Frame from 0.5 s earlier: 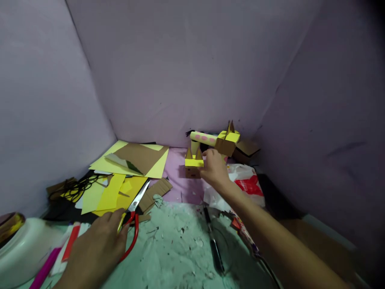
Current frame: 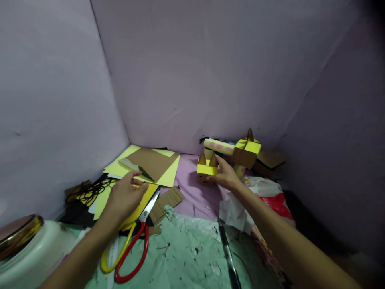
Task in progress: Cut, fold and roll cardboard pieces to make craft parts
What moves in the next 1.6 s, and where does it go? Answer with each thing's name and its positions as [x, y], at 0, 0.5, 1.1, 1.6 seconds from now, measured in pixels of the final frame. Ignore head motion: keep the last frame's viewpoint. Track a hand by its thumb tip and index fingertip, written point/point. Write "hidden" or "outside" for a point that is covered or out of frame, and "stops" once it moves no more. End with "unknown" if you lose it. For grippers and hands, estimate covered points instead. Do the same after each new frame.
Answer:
large brown cardboard sheet: [152, 163] [153, 162] [165, 187] outside
right hand: [206, 179]/[211, 157] [219, 198]/[221, 170] [265, 260]/[246, 231] outside

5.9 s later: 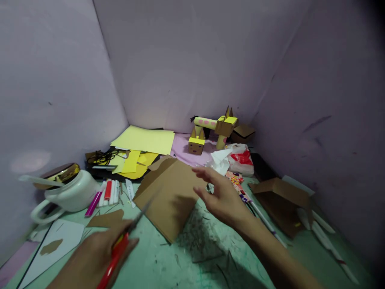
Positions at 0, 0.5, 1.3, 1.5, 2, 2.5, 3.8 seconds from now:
red and yellow scissors: [150, 194] [139, 162] stops
large brown cardboard sheet: [168, 195] [171, 189] [185, 205] [190, 215] [194, 213] [190, 203] [189, 203]
right hand: [192, 194]/[185, 175] [176, 247]/[160, 222] [214, 256]/[192, 233] [219, 268]/[197, 239] [218, 259]/[197, 244] [211, 239]/[205, 241] [212, 243]/[201, 244]

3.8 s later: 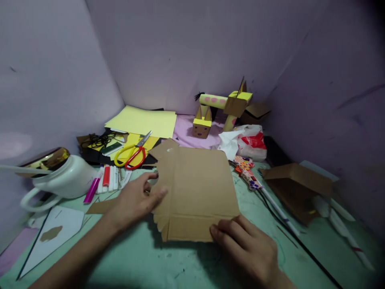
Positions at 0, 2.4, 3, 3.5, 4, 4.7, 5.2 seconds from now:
red and yellow scissors: [137, 148] [168, 180] [171, 186] [170, 189] [172, 188] [168, 179] [169, 181]
large brown cardboard sheet: [196, 191] [283, 157] [272, 162] [259, 166] [244, 171] [235, 179] [244, 176]
left hand: [163, 186]/[158, 181] [165, 189]/[173, 170] [165, 192]/[178, 177] [165, 196]/[176, 191] [168, 192]/[174, 193] [167, 187]/[171, 181] unknown
right hand: [221, 234]/[208, 233] [291, 178]/[295, 166] [281, 182]/[281, 170] [279, 177]/[278, 166] [266, 178]/[262, 165] [256, 179]/[250, 172] unknown

